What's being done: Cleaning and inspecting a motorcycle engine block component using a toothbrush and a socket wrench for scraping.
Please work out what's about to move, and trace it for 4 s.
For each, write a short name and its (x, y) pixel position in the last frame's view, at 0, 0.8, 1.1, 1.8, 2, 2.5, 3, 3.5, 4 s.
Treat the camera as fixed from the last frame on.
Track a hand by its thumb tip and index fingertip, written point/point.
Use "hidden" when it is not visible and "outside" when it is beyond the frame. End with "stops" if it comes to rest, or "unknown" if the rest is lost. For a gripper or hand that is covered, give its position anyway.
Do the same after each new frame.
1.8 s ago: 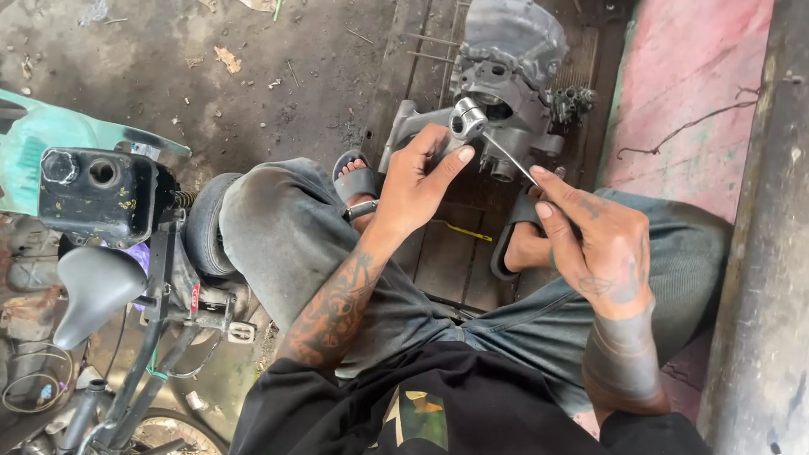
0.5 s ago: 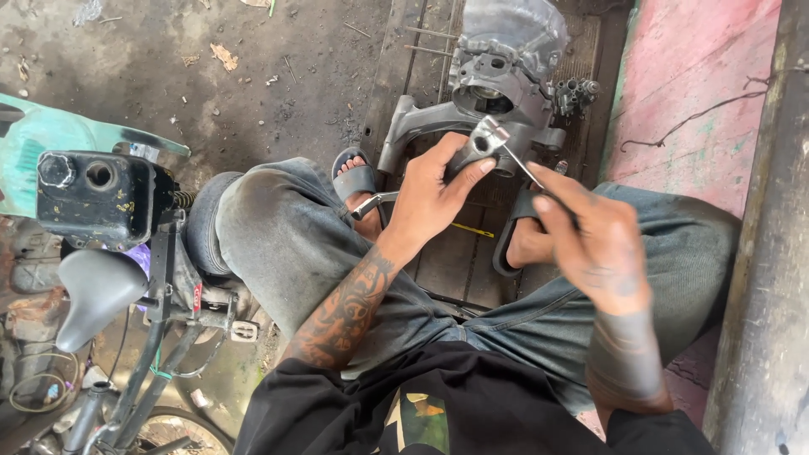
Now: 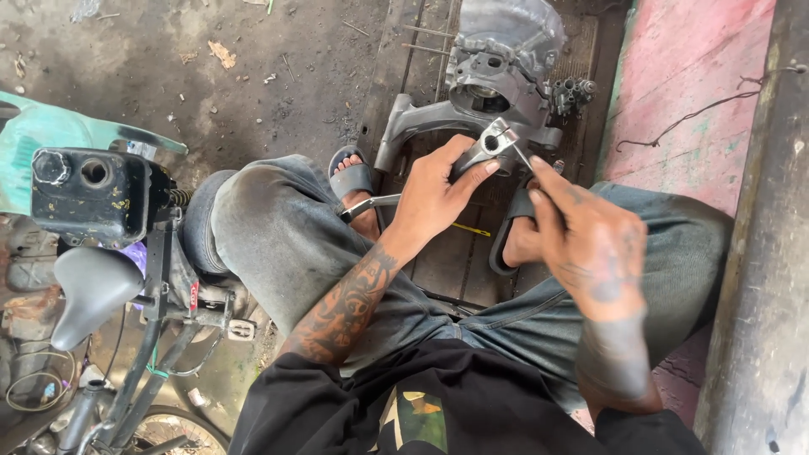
chrome kick-start lever: (475, 153) (467, 146) (465, 150) (460, 136) (459, 142) (465, 147) (465, 153) (474, 156) (481, 157)
thin metal file with black handle: (531, 169) (533, 173) (544, 187) (531, 167) (549, 177) (547, 174) (571, 199) (547, 209) (538, 210)
left hand: (493, 165)/(479, 161) (484, 161)/(472, 163) (485, 163)/(471, 160) (476, 144)/(464, 149) (478, 149)/(465, 150) (485, 159)/(471, 154) (486, 164)/(467, 155) (490, 166)/(475, 159) (494, 169)/(477, 160)
right hand: (541, 193)/(536, 158) (546, 195)/(544, 162) (566, 194)/(535, 174) (539, 187)/(528, 161) (579, 182)/(549, 169) (554, 186)/(544, 168) (579, 213)/(600, 202) (553, 226)/(564, 220) (536, 221)/(549, 221)

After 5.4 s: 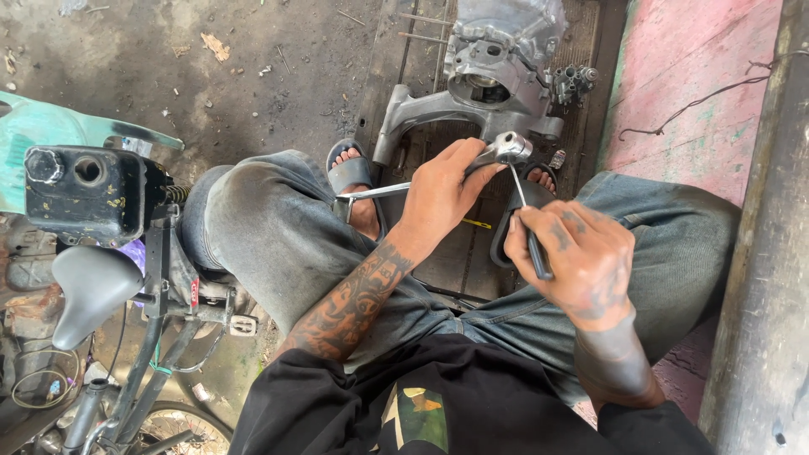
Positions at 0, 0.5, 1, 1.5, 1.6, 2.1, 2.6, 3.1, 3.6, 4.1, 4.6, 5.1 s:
chrome kick-start lever: (487, 157) (498, 165) (499, 168) (465, 144) (463, 145) (483, 152) (485, 151) (490, 154) (493, 156) (505, 163) (480, 152) (488, 157)
thin metal file with black handle: (525, 206) (529, 204) (535, 208) (535, 218) (534, 216) (535, 221) (527, 221) (524, 218) (524, 206) (530, 197) (539, 233) (527, 225)
left hand: (498, 165)/(486, 155) (506, 175)/(494, 167) (507, 177)/(495, 170) (486, 155)/(471, 149) (485, 155)/(468, 150) (491, 163)/(487, 165) (491, 163)/(487, 168) (494, 167)/(489, 172) (499, 171)/(492, 175) (508, 180)/(498, 182) (487, 163)/(483, 174) (493, 170)/(487, 176)
right hand: (520, 216)/(524, 217) (522, 214)/(525, 219) (529, 220)/(536, 227) (540, 231)/(540, 234) (539, 229)/(539, 230) (539, 224)/(541, 229) (525, 228)/(528, 233) (524, 225)/(527, 232) (524, 214)/(524, 220) (526, 201)/(529, 208) (540, 243)/(544, 248) (530, 232)/(533, 239)

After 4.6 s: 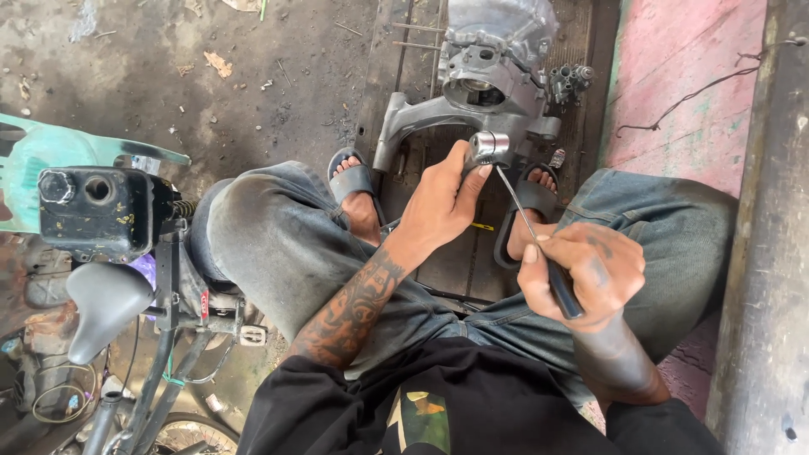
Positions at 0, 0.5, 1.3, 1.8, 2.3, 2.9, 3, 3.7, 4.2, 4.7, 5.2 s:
chrome kick-start lever: (473, 154) (481, 159) (480, 154) (473, 155) (484, 162) (468, 154) (472, 157) (487, 167) (483, 163) (485, 166) (477, 155)
thin metal file with black handle: (532, 233) (520, 225) (529, 219) (515, 220) (526, 219) (531, 229) (531, 232) (525, 215) (521, 217) (525, 213) (535, 221)
left hand: (480, 165)/(477, 175) (486, 172)/(481, 178) (492, 167)/(482, 178) (483, 166)/(480, 178) (495, 173)/(487, 184) (480, 163)/(483, 178) (485, 167)/(486, 180) (496, 180)/(492, 191) (489, 175)/(484, 186) (495, 175)/(485, 187) (488, 165)/(478, 180)
right hand: (533, 242)/(538, 247) (523, 232)/(527, 239) (531, 219)/(533, 229) (512, 224)/(517, 229) (528, 221)/(531, 231) (545, 235)/(547, 242) (541, 235)/(543, 242) (527, 214)/(532, 228) (522, 218)/(525, 229) (523, 217)/(529, 224) (541, 224)/(543, 233)

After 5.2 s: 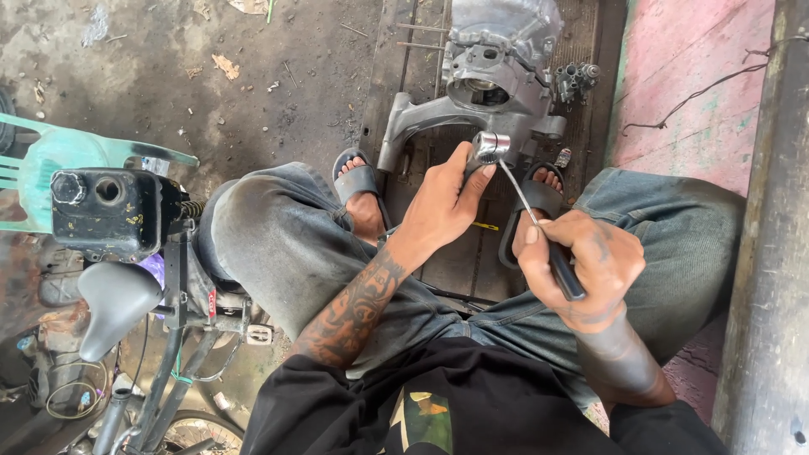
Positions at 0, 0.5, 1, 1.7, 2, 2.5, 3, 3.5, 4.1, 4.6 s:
chrome kick-start lever: (477, 155) (498, 169) (475, 150) (476, 151) (478, 149) (485, 157) (492, 163) (472, 149) (489, 160) (459, 149)
thin metal file with black handle: (535, 221) (525, 199) (529, 201) (519, 199) (515, 200) (512, 190) (520, 190) (516, 203) (522, 199) (519, 223)
left hand: (487, 165)/(478, 180) (506, 182)/(495, 192) (484, 163)/(476, 175) (485, 163)/(476, 170) (485, 161)/(476, 169) (493, 167)/(482, 173) (498, 172)/(485, 179) (481, 160)/(473, 168) (495, 169)/(485, 175) (472, 158)/(462, 168)
right hand: (541, 223)/(543, 233) (522, 197)/(529, 208) (533, 202)/(534, 215) (515, 202)/(524, 213) (512, 206)/(520, 214) (505, 193)/(512, 199) (513, 191)/(523, 200) (514, 208)/(520, 214) (518, 203)/(526, 210) (520, 230)/(524, 233)

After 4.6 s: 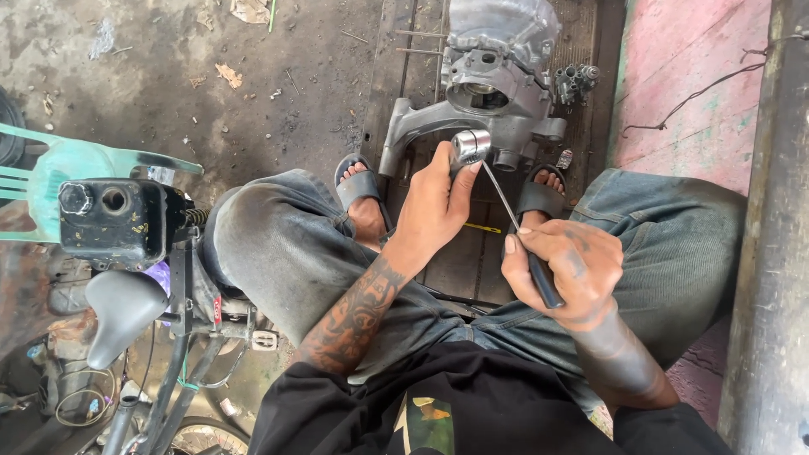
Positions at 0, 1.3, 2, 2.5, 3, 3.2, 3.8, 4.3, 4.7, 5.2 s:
chrome kick-start lever: (458, 154) (489, 168) (464, 157) (486, 167) (464, 156) (464, 157) (481, 162) (477, 161) (466, 158) (479, 167)
thin metal file with black handle: (517, 226) (516, 196) (510, 224) (509, 201) (510, 227) (512, 228) (520, 218) (523, 216) (512, 225) (513, 201)
left hand: (471, 163)/(461, 172) (497, 182)/(484, 184) (476, 170)/(466, 173) (490, 179)/(480, 183) (474, 167)/(468, 174) (475, 169)/(467, 173) (490, 174)/(478, 180) (489, 174)/(479, 183) (478, 171)/(468, 178) (489, 178)/(477, 184)
right hand: (519, 234)/(523, 236) (509, 203)/(514, 205) (504, 232)/(510, 236) (505, 206)/(509, 215) (503, 232)/(511, 239) (505, 233)/(513, 240) (513, 221)/(521, 228) (520, 221)/(526, 228) (509, 233)/(514, 238) (505, 210)/(515, 205)

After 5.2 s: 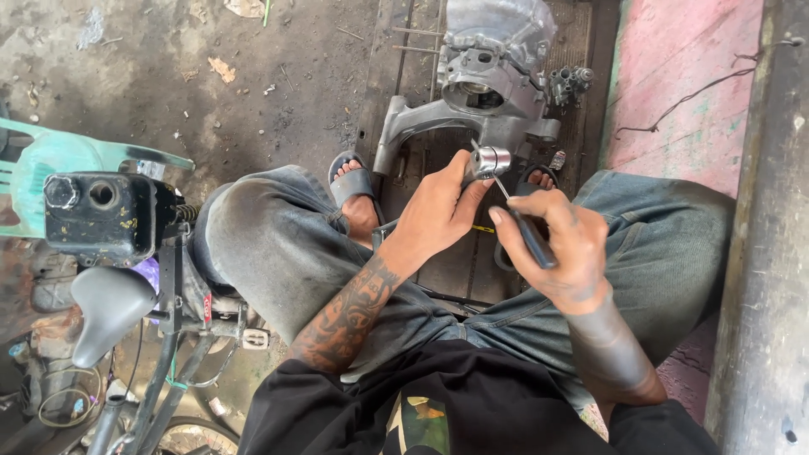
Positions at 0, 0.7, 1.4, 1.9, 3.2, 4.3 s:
chrome kick-start lever: (477, 167) (465, 168) (471, 174) (461, 159) (484, 181) (458, 198)
thin metal file with black handle: (509, 201) (544, 217) (535, 217) (572, 229) (511, 197) (528, 213)
left hand: (486, 178)/(474, 184) (474, 185)/(483, 190) (485, 190)/(490, 192) (476, 174)/(490, 162) (494, 190)/(495, 194) (447, 160)/(481, 213)
right hand: (502, 210)/(512, 205) (545, 229)/(569, 225) (535, 237)/(556, 230) (573, 243)/(597, 243) (493, 212)/(509, 196) (523, 227)/(536, 227)

